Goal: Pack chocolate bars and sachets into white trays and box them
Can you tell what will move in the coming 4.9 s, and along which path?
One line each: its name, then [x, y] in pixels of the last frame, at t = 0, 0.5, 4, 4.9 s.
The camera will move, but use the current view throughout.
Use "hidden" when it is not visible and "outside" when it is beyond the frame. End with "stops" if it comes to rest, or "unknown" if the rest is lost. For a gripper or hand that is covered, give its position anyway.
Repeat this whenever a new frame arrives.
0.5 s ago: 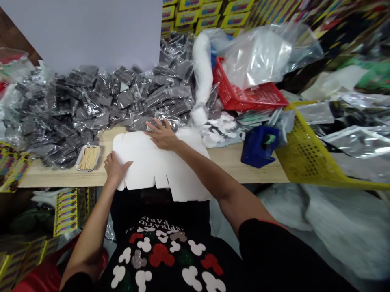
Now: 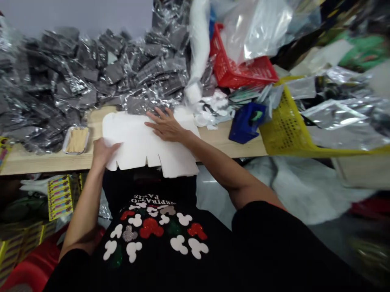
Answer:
white and yellow cardboard box blank: [149, 146] [149, 142] [129, 138] [120, 125]

